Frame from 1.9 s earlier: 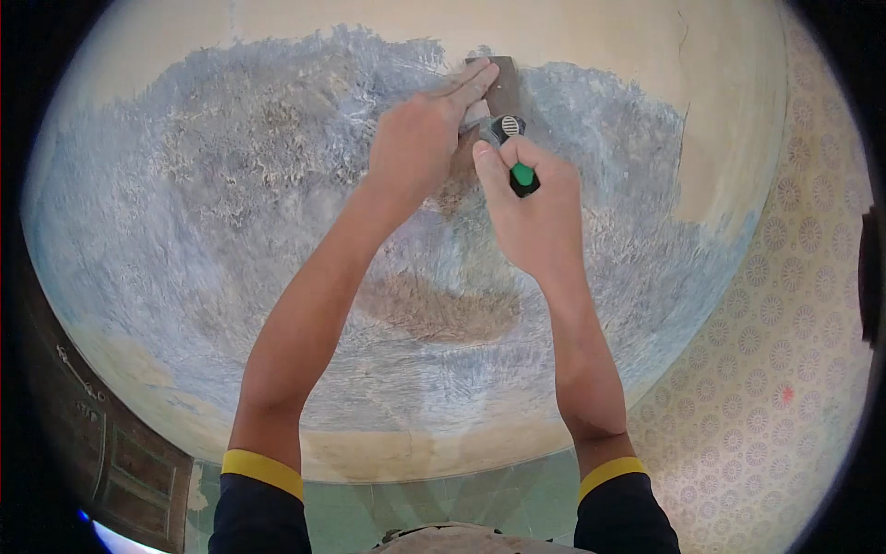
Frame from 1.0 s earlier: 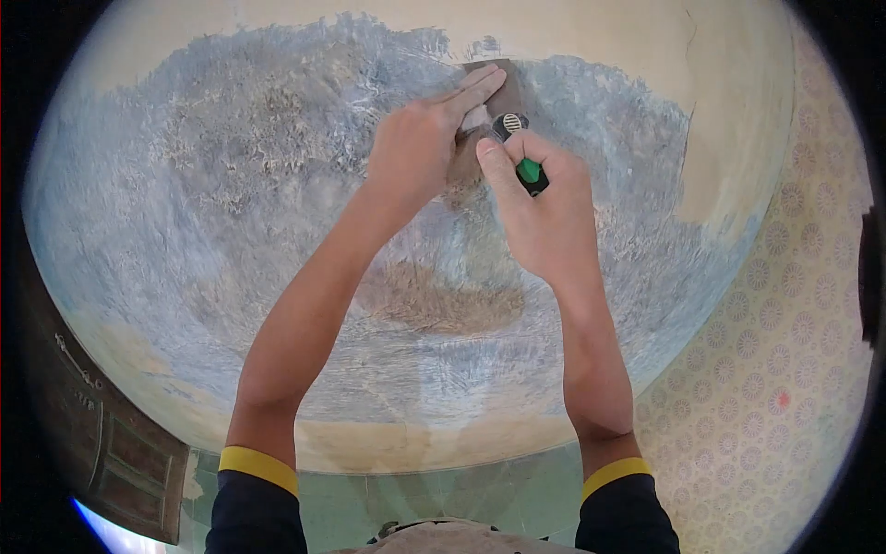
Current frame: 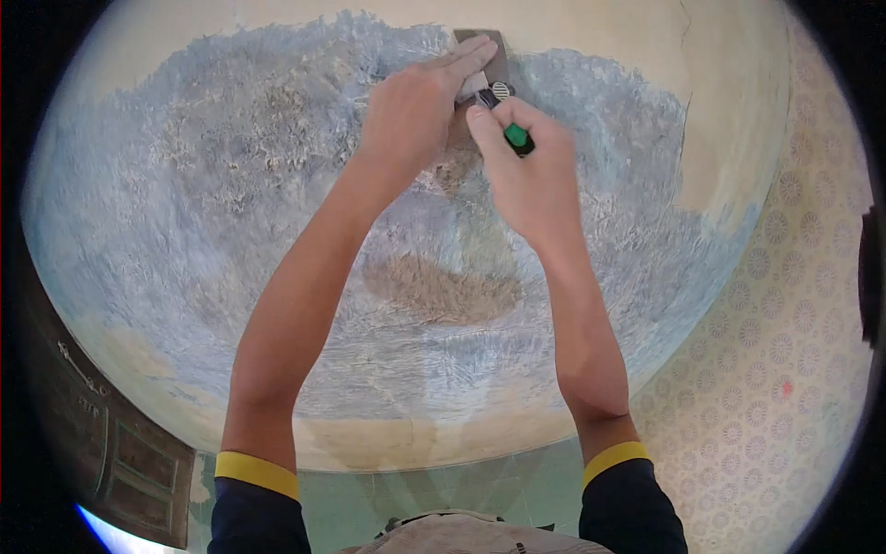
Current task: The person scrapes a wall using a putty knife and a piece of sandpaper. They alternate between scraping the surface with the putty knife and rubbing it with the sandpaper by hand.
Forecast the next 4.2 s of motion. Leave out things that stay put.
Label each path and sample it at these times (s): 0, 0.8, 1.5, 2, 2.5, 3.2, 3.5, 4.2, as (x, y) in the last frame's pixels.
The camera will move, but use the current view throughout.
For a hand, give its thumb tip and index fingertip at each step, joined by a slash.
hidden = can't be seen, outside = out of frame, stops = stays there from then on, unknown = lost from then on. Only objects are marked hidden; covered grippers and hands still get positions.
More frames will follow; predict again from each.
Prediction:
putty knife with green and black handle: (497, 87) (490, 97) (490, 96) (482, 97) (466, 377) (476, 481) (452, 488) (350, 516)
folded piece of sandpaper: (471, 90) (467, 101) (468, 95) (463, 89) (420, 381) (403, 523) (403, 526) (327, 553)
left hand: (463, 104)/(486, 52) (458, 99)/(492, 52) (464, 101)/(499, 52) (448, 100)/(476, 62) (443, 369)/(459, 349) (405, 506)/(405, 501) (398, 514)/(388, 511) (324, 546)/(319, 544)
right hand: (478, 116)/(492, 155) (470, 124)/(484, 164) (465, 130)/(484, 167) (454, 129)/(470, 165) (452, 397)/(464, 412) (480, 494)/(481, 498) (453, 500)/(457, 505) (354, 527)/(362, 528)

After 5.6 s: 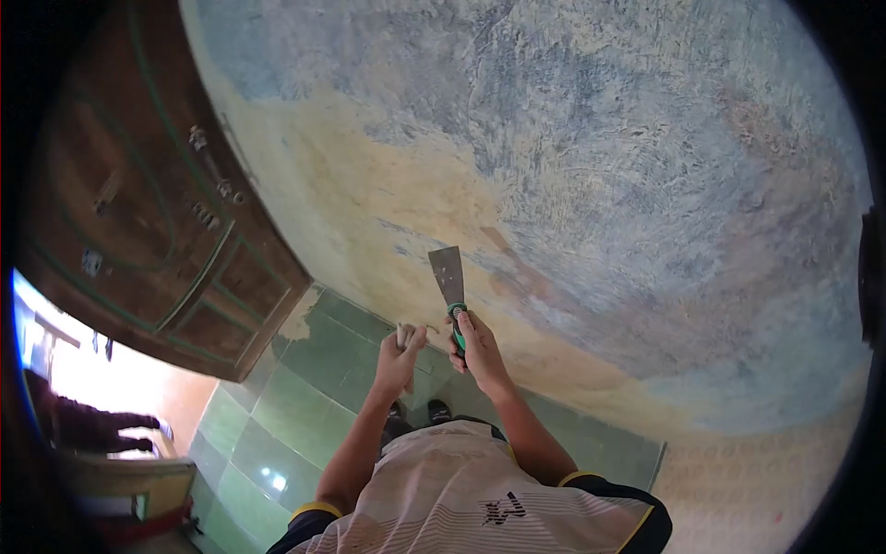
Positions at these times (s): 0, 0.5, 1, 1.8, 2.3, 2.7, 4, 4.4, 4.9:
putty knife with green and black handle: (455, 302) (484, 274) (517, 270) (511, 259) (497, 248) (510, 255) (507, 262) (512, 265) (493, 263)
folded piece of sandpaper: (404, 341) (462, 271) (488, 249) (478, 243) (461, 229) (476, 236) (481, 250) (490, 253) (474, 255)
left hand: (423, 333)/(421, 339) (479, 237)/(480, 255) (506, 228)/(506, 249) (488, 222)/(495, 228) (479, 210)/(484, 225) (487, 211)/(493, 234) (493, 230)/(497, 250) (500, 235)/(506, 257) (492, 244)/(492, 263)
right hand: (461, 313)/(445, 327) (482, 305)/(498, 280) (522, 295)/(526, 272) (519, 277)/(517, 257) (511, 271)/(509, 250) (518, 274)/(515, 257) (515, 283)/(515, 274) (517, 287)/(522, 274) (498, 271)/(485, 288)

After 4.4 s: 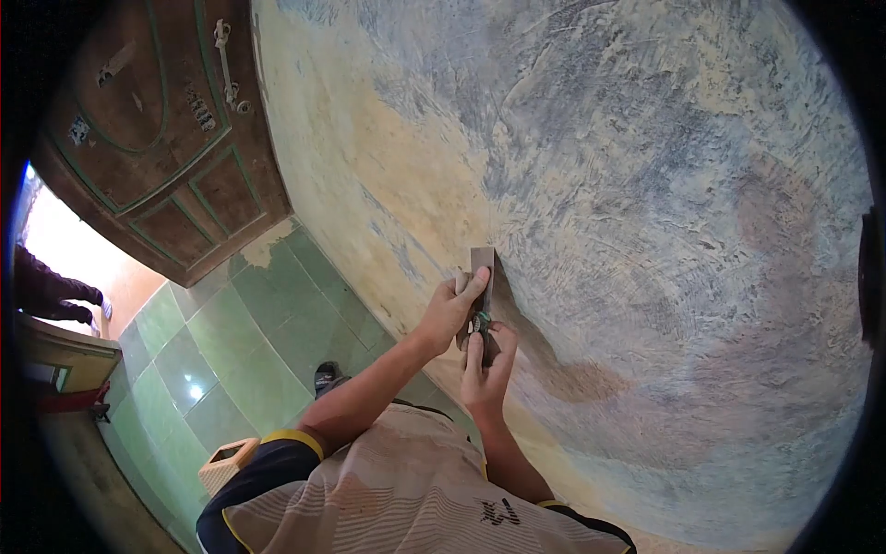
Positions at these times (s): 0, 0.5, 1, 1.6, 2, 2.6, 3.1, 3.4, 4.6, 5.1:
putty knife with green and black handle: (480, 309) (460, 297) (446, 273) (457, 266) (456, 264) (463, 258) (451, 269) stops
folded piece of sandpaper: (461, 284) (443, 278) (432, 255) (439, 252) (435, 253) (439, 248) (429, 256) stops
left hand: (482, 269)/(478, 296) (468, 275)/(459, 295) (459, 255)/(445, 277) (466, 254)/(457, 276) (461, 253)/(448, 274) (468, 243)/(457, 264) (459, 255)/(445, 275) (460, 256)/(449, 277) stops
right hand: (474, 336)/(487, 324) (461, 310)/(439, 321) (441, 283)/(406, 295) (455, 274)/(431, 277) (451, 274)/(433, 276) (460, 268)/(431, 273) (447, 277)/(414, 285) (452, 275)/(424, 284) stops

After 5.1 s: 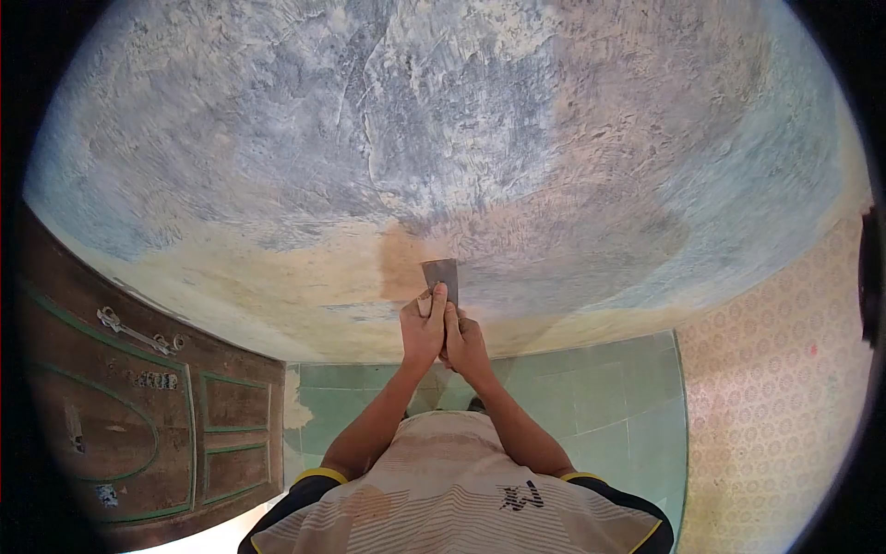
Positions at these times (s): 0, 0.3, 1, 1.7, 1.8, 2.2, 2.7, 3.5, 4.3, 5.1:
putty knife with green and black handle: (444, 299) (460, 308) (520, 272) (507, 245) (503, 239) (491, 248) (483, 260) (504, 246) (464, 254) (472, 252)
folded piece of sandpaper: (424, 305) (413, 311) (493, 334) (504, 300) (503, 301) (503, 298) (497, 304) (490, 307) (475, 309) (465, 314)
left hand: (440, 286)/(447, 302) (433, 295)/(428, 311) (486, 319)/(478, 281) (498, 295)/(488, 244) (497, 294)/(485, 246) (501, 295)/(489, 246) (497, 298)/(485, 253) (495, 294)/(485, 249) (477, 304)/(464, 261) (472, 298)/(455, 259)
right hand: (447, 306)/(436, 331) (486, 331)/(493, 320) (614, 249)/(579, 289) (538, 218)/(550, 266) (520, 192)/(530, 246) (493, 221)/(505, 268) (481, 239)/(492, 284) (533, 216)/(539, 269) (463, 235)/(486, 270) (488, 263)/(504, 279)

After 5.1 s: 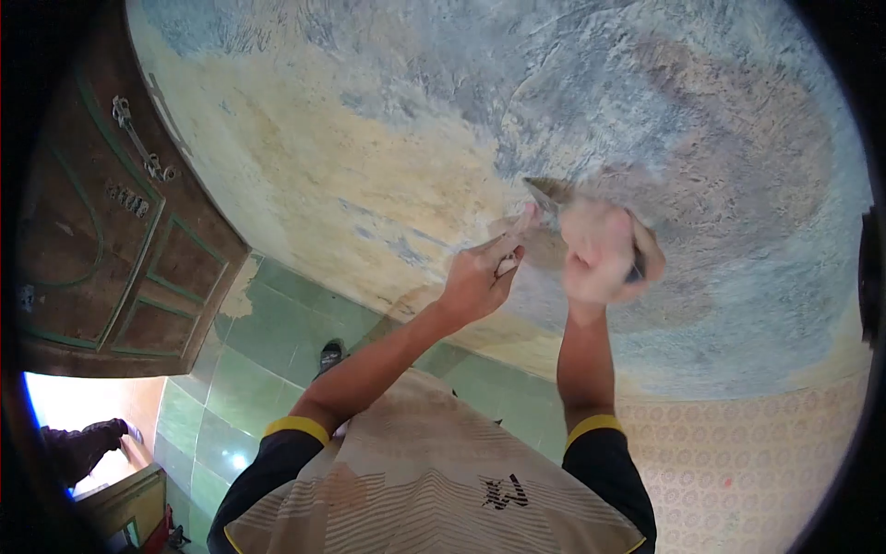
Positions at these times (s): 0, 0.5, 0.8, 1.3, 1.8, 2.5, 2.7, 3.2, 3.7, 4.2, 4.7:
putty knife with green and black handle: (561, 208) (482, 264) (476, 271) (494, 266) (490, 256) (483, 253) (478, 260) (463, 267) (396, 271) (304, 245) (192, 224)
folded piece of sandpaper: (507, 265) (456, 313) (445, 254) (477, 242) (473, 241) (468, 241) (468, 249) (439, 249) (380, 291) (282, 242) (173, 226)
left hand: (519, 254)/(527, 210) (464, 256)/(492, 277) (470, 239)/(474, 255) (505, 229)/(498, 249) (499, 225)/(491, 247) (495, 227)/(485, 246) (491, 233)/(481, 253) (457, 229)/(458, 254) (376, 249)/(392, 265) (294, 225)/(308, 232) (178, 209)/(189, 219)
right hand: (600, 214)/(591, 240) (544, 291)/(515, 311) (515, 308)/(502, 297) (493, 290)/(470, 296) (483, 282)/(466, 293) (478, 281)/(457, 292) (473, 285)/(454, 294) (468, 286)/(457, 304) (400, 279)/(390, 302) (309, 249)/(300, 272) (194, 231)/(197, 240)

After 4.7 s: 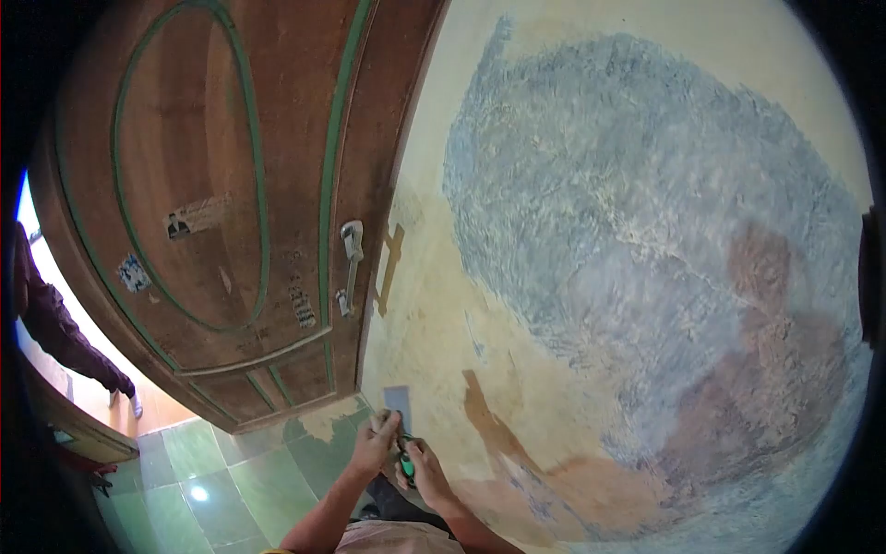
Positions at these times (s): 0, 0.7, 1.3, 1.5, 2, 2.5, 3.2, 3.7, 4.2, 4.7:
putty knife with green and black handle: (403, 435) (482, 213) (493, 97) (483, 97) (477, 83) (476, 81) (472, 70) (470, 63) (466, 72) (459, 83)
folded piece of sandpaper: (379, 421) (433, 221) (475, 117) (466, 118) (458, 96) (458, 93) (453, 81) (455, 76) (452, 85) (440, 93)
left hand: (395, 414)/(399, 425) (454, 207)/(466, 181) (492, 114)/(503, 80) (485, 114)/(492, 80) (480, 91)/(490, 68) (478, 90)/(493, 64) (476, 83)/(487, 56) (477, 77)/(488, 51) (470, 89)/(482, 65) (464, 91)/(477, 67)
right hand: (407, 445)/(399, 447) (468, 249)/(497, 223) (447, 123)/(505, 86) (439, 113)/(498, 95) (436, 104)/(497, 83) (437, 101)/(499, 86) (431, 87)/(498, 77) (421, 65)/(488, 58) (415, 79)/(483, 72) (418, 93)/(485, 81)

